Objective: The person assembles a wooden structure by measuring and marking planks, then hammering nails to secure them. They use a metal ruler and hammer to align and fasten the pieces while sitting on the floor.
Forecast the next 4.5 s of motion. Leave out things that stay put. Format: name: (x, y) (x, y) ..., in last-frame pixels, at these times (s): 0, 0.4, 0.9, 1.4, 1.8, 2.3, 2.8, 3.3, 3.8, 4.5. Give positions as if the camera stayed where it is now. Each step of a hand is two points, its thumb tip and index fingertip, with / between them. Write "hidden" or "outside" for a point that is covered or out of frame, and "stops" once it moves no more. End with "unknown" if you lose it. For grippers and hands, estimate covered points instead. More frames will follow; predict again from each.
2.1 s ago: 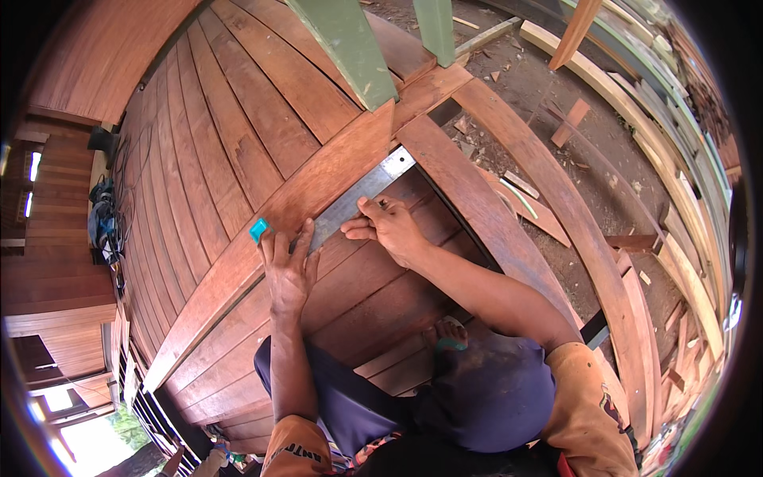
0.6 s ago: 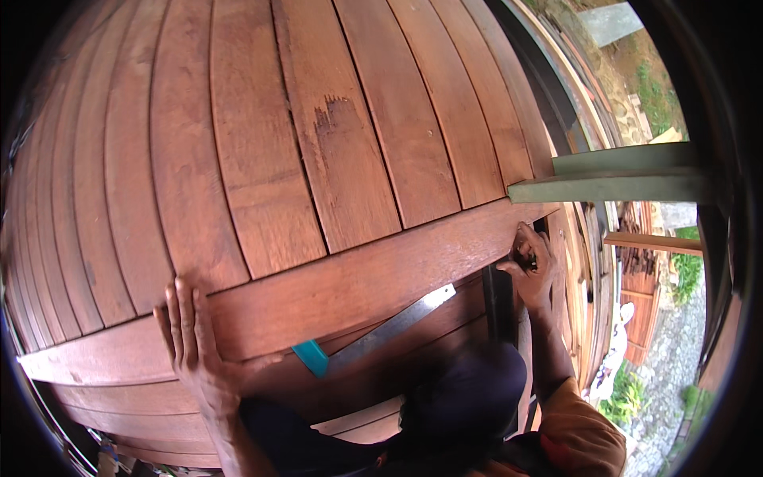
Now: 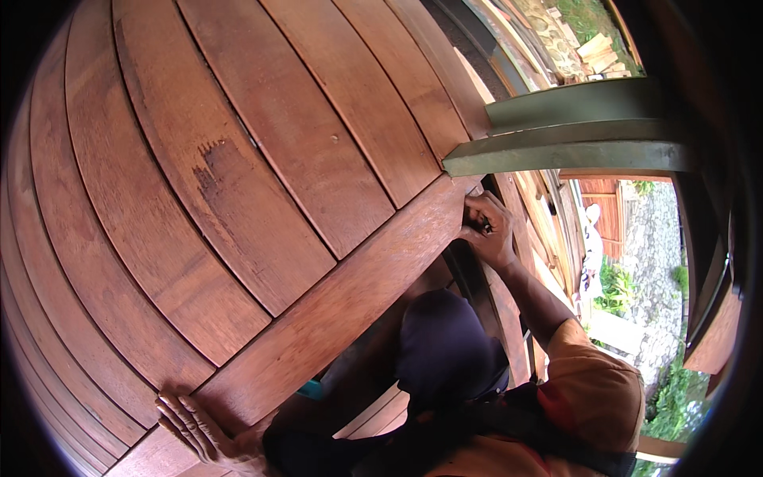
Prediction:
long reddish wooden plank: (310, 328) (308, 333) (238, 302) (212, 365) (197, 378) (141, 395) (130, 423) (138, 435) (240, 379) (238, 382)
small black marker pen: (480, 222) (480, 221) (493, 198) (515, 207) (509, 275) (315, 112) (326, 177) stops
left hand: (260, 415)/(174, 388) (268, 399)/(172, 391) (232, 384)/(157, 376) (315, 263)/(305, 217) (292, 280)/(262, 235) (315, 256)/(294, 213) (318, 238)/(293, 202) (323, 252)/(296, 200) (350, 302)/(319, 231) (352, 293)/(334, 241)
right hand: (449, 234)/(463, 200) (443, 230)/(459, 199) (475, 172)/(462, 159) (485, 177)/(468, 176) (452, 244)/(453, 229) (309, 102)/(293, 86) (366, 259)/(330, 190) (395, 284)/(385, 221) (649, 302)/(676, 290) (703, 247)/(731, 192)

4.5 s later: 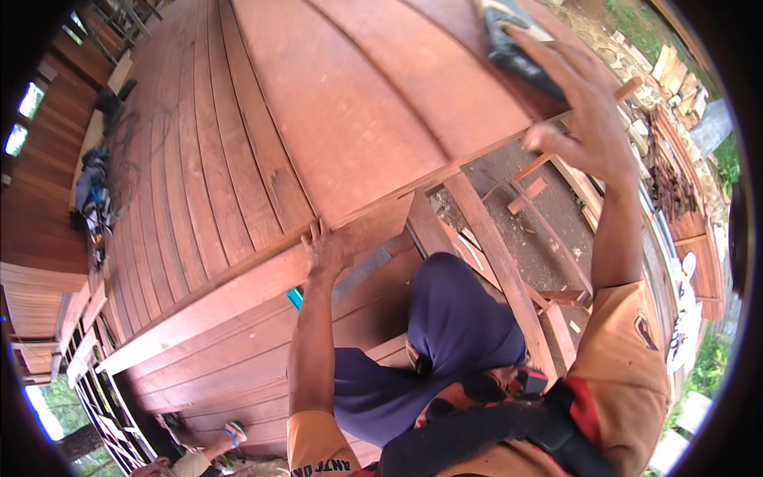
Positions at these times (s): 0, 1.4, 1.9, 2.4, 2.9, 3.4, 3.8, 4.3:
long reddish wooden plank: (262, 280) (280, 296) (402, 222) (296, 282) (296, 297) (301, 291) stops
hand saw with black and tan handle: (515, 42) (638, 292) (530, 335) (525, 326) (522, 320) (520, 325) (514, 303) (498, 281)
left hand: (348, 262)/(334, 224) (397, 242)/(379, 210) (390, 247)/(382, 226) (393, 241)/(390, 223) (406, 245)/(397, 227) (432, 230)/(421, 218) (424, 229)/(422, 224) (418, 237)/(413, 231)
right hand: (516, 128)/(518, 34) (614, 410)/(613, 399) (535, 378)/(552, 353) (539, 366)/(550, 344) (530, 357)/(541, 329) (530, 358)/(538, 332) (524, 335)/(530, 308) (512, 317)/(518, 289)

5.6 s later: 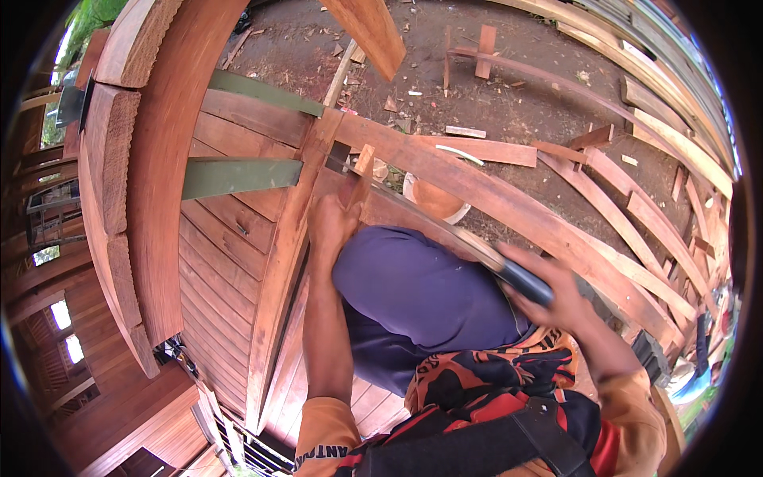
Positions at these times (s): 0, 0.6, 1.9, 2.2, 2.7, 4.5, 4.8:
long reddish wooden plank: (355, 191) (362, 182) (297, 339) (284, 331) (281, 335) (296, 331) (301, 316)
hand saw with black and tan handle: (459, 236) (422, 207) (431, 229) (540, 237) (501, 221) (287, 152) (287, 152)
left hand: (358, 207)/(340, 215) (366, 204)/(350, 209) (362, 203)/(346, 191) (355, 201)/(338, 168) (353, 202)/(333, 173) (334, 286)/(301, 276) (344, 271)/(301, 253)
right hand: (508, 288)/(500, 245) (474, 260)/(458, 219) (483, 270)/(474, 219) (572, 305)/(586, 254) (545, 287)/(551, 235) (532, 207)/(544, 168) (525, 219)/(544, 182)

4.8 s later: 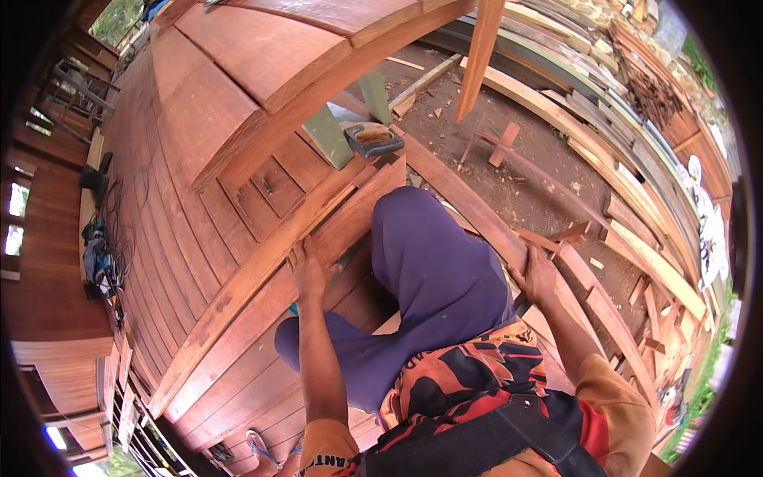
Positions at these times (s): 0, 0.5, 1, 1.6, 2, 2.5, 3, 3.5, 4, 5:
long reddish wooden plank: (274, 298) (290, 317) (292, 321) (295, 309) (279, 307) (264, 337) (284, 364) (297, 328) (328, 293) (337, 324)
left hand: (337, 268)/(306, 235) (370, 280)/(337, 256) (361, 250)/(347, 264) (350, 242)/(340, 260) (335, 236)/(311, 243) (345, 260)/(322, 235) (246, 312)/(223, 309) (326, 387)/(320, 380) (327, 330)/(317, 326) (353, 275)/(351, 289)
right hand: (509, 268)/(529, 243) (512, 269)/(530, 242) (509, 272)/(522, 234) (517, 252)/(518, 221) (508, 249)/(506, 227) (511, 251)/(508, 236) (504, 213)/(498, 208) (416, 209)/(400, 189) (391, 260)/(368, 230) (420, 253)/(405, 237)

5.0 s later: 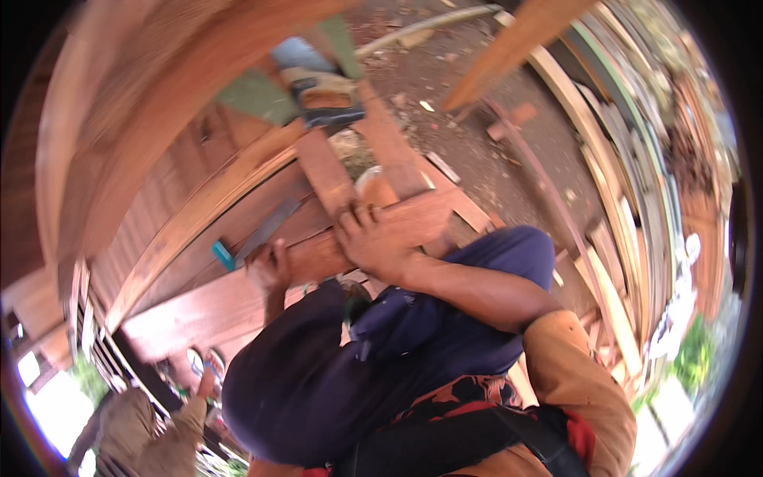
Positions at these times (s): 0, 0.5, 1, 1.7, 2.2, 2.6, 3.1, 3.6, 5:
metal try square with teal handle: (259, 238) (259, 238) (259, 238) (259, 238) (259, 238) (259, 238) (259, 238) (267, 214) (397, 211)
long reddish wooden plank: (262, 277) (200, 310) (208, 293) (207, 310) (284, 262) (297, 257) (265, 272) (265, 274) (302, 260)
small black marker pen: (204, 128) (204, 128) (204, 128) (204, 128) (204, 128) (204, 128) (204, 128) hidden (503, 198)
left hand: (280, 240)/(276, 253) (264, 235)/(235, 232) (224, 403)/(223, 414) (335, 352)/(322, 343) (280, 253)/(265, 238) (294, 226)/(287, 230) (265, 209)/(258, 209) (272, 229)/(262, 209) (340, 220)/(383, 220)
right hand: (351, 242)/(341, 218) (359, 211)/(344, 183) (368, 183)/(355, 161) (349, 222)/(335, 204) (351, 287)/(351, 281) (346, 283)/(341, 272) (361, 256)/(348, 244) (361, 210)/(357, 198) (489, 196)/(495, 204)

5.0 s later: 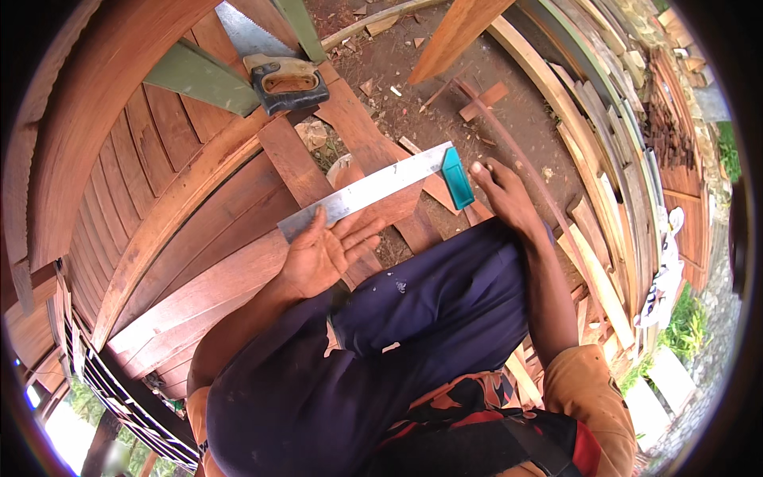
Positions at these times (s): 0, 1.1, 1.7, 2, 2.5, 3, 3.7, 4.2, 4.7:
metal try square with teal handle: (376, 187) (434, 177) (435, 175) (434, 177) (431, 176) (418, 181) (416, 183) (420, 181) (430, 180)
small black marker pen: (486, 168) hidden hidden hidden (495, 138) (439, 152) (435, 154) (443, 155) (507, 133)
left hand: (317, 204)/(362, 202) (400, 232)/(410, 186) (400, 229)/(408, 186) unknown
right hand: (471, 169)/(478, 178) (484, 156)/(492, 161) (481, 155)/(497, 167) (481, 155)/(497, 167) (505, 136)/(495, 146) (424, 157)/(427, 161) (420, 159)/(427, 164) (430, 157)/(436, 156) (492, 125)/(497, 127)

